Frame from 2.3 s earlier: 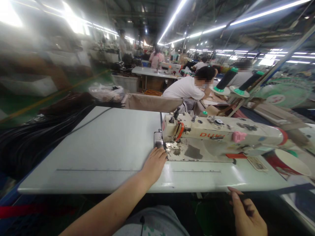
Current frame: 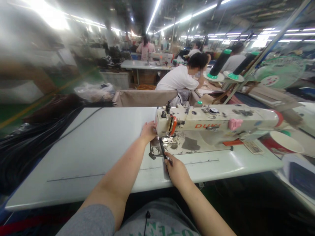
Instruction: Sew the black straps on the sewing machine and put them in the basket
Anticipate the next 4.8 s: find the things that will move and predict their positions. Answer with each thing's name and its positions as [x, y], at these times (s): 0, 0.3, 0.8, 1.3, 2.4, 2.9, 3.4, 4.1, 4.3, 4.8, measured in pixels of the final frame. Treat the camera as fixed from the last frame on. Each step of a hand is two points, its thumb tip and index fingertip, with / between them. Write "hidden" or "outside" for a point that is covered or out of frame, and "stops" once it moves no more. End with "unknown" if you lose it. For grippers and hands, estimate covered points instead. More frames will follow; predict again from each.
black strap: [157, 115] [154, 116] [138, 122] [124, 136] [96, 132] outside outside hidden hidden hidden
black strap: [163, 149] [163, 149] [162, 147] [162, 147] [160, 140] [159, 133] [159, 135] [161, 144] [163, 152] [165, 160]
small thread snips: [169, 159] [170, 159] [164, 159] [146, 159] [165, 165] hidden hidden [164, 167] [165, 166] [176, 164]
left hand: [158, 132]/[160, 127] [155, 128]/[156, 127] [145, 133]/[143, 135] [133, 155]/[132, 153] [64, 161]/[68, 156] outside outside [142, 159]/[150, 155] [157, 157]/[163, 150] [165, 162]/[164, 150]
right hand: [167, 159]/[164, 152] [167, 157]/[165, 151] [160, 158]/[158, 159] [144, 151]/[143, 160] [167, 164]/[165, 154] [165, 161]/[164, 151] [166, 160]/[164, 151] [167, 164]/[165, 152] [166, 163]/[166, 153] [172, 159]/[169, 159]

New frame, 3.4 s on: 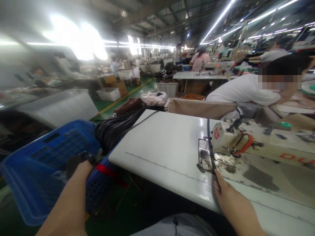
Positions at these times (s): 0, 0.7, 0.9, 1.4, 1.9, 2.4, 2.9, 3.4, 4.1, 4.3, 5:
black strap: [211, 151] [213, 162] [215, 172] [218, 182] [216, 172] [213, 157] [211, 144] [212, 133] [211, 130] [208, 130] [196, 133]
small thread snips: hidden [215, 190] [216, 189] [235, 194] [237, 192] [237, 193] [236, 192] [236, 194] stops
left hand: [97, 158]/[94, 160] [189, 168]/[198, 168] [206, 174]/[215, 169] [217, 184]/[217, 169] [218, 183]/[215, 168] [218, 184]/[215, 168] [216, 179]/[214, 164] [213, 172]/[214, 161] [206, 153]/[210, 151] [209, 149]/[213, 146] [205, 155]/[207, 155]
right hand: [217, 182]/[216, 171] [219, 188]/[216, 173] [218, 186]/[218, 174] [229, 185]/[222, 183] [229, 185]/[224, 185] [229, 185]/[224, 185] [229, 186]/[223, 185] [230, 187]/[223, 185] [232, 188]/[225, 186] stops

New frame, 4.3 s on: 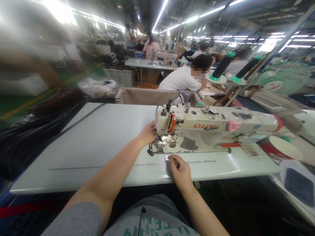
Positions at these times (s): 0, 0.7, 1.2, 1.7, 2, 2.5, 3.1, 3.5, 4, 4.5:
black strap: [156, 115] [145, 120] [143, 122] [145, 128] [142, 135] [129, 143] [135, 135] [135, 135] [159, 169] [159, 169]
black strap: hidden hidden hidden hidden hidden hidden outside [291, 224] outside [287, 225]
small thread snips: [175, 163] [174, 162] [174, 162] [174, 163] [177, 165] [225, 192] outside [247, 221] outside [255, 218]
left hand: [158, 132]/[161, 129] [155, 138]/[156, 138] [156, 142]/[157, 142] [162, 150]/[161, 145] [165, 155]/[162, 149] [161, 160]/[160, 151] [162, 159]/[161, 153] stops
right hand: [171, 159]/[168, 159] [172, 160]/[168, 159] [171, 161]/[167, 159] [171, 160]/[167, 159] [172, 162]/[168, 162] [223, 183]/[212, 186] [303, 232]/[297, 234] [244, 209]/[242, 211] [282, 221]/[271, 219] [252, 207]/[243, 207]

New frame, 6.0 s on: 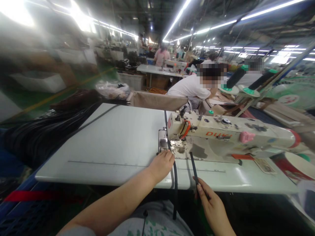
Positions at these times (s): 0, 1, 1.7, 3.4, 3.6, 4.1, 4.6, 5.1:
black strap: [175, 172] [169, 143] [167, 129] [167, 118] [167, 118] [165, 119] [153, 124] [141, 135]
black strap: [194, 170] [187, 168] [185, 167] [171, 155] [170, 155] [171, 154] [171, 149] [171, 148]
small thread snips: [204, 192] [196, 187] [194, 187] [177, 171] [176, 170] [177, 167] [174, 162] [159, 158]
left hand: [171, 159]/[173, 156] [171, 159]/[173, 156] [166, 156]/[171, 153] [166, 134]/[168, 132] [166, 134]/[168, 132] [165, 131]/[165, 130] [159, 134]/[156, 135] [148, 151]/[145, 150]
right hand: [197, 185]/[193, 178] [189, 179]/[187, 174] [188, 180]/[184, 175] [174, 169]/[172, 160] [174, 168]/[172, 159] [175, 166]/[173, 157] [171, 162]/[169, 162] [157, 151]/[154, 159]

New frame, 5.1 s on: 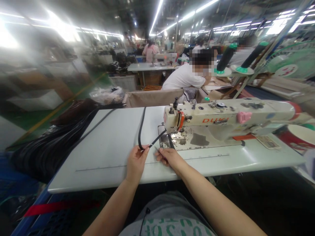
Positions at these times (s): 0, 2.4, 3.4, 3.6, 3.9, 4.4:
black strap: [140, 134] [26, 198] hidden hidden hidden hidden
black strap: [171, 141] [168, 135] [172, 147] [172, 146] [173, 149] [171, 141]
small thread snips: [160, 153] [174, 161] [176, 165] [178, 162] [180, 160] [184, 158]
left hand: [148, 148]/[146, 148] [26, 194]/[15, 204] [169, 154]/[173, 148] [170, 155]/[173, 147] [174, 156]/[172, 145] [174, 156]/[172, 146]
right hand: [158, 147]/[156, 155] [175, 158]/[173, 149] [176, 161]/[175, 150] [175, 158]/[175, 150] [177, 157]/[175, 152] [179, 156]/[176, 154]

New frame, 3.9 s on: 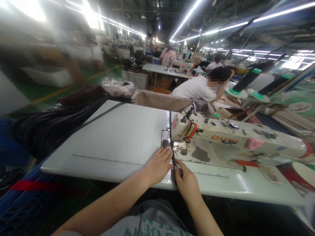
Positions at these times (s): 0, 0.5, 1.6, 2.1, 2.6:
black strap: [173, 157] [173, 148] [171, 127] [172, 120] [167, 121]
left hand: [173, 164]/[173, 153] [173, 165]/[173, 153] [170, 155]/[172, 147] [167, 140]/[171, 138] [169, 139]/[171, 138]
right hand: [176, 167]/[175, 160] [178, 166]/[175, 163] [179, 167]/[175, 166] [180, 168]/[176, 167] [181, 168]/[177, 168]

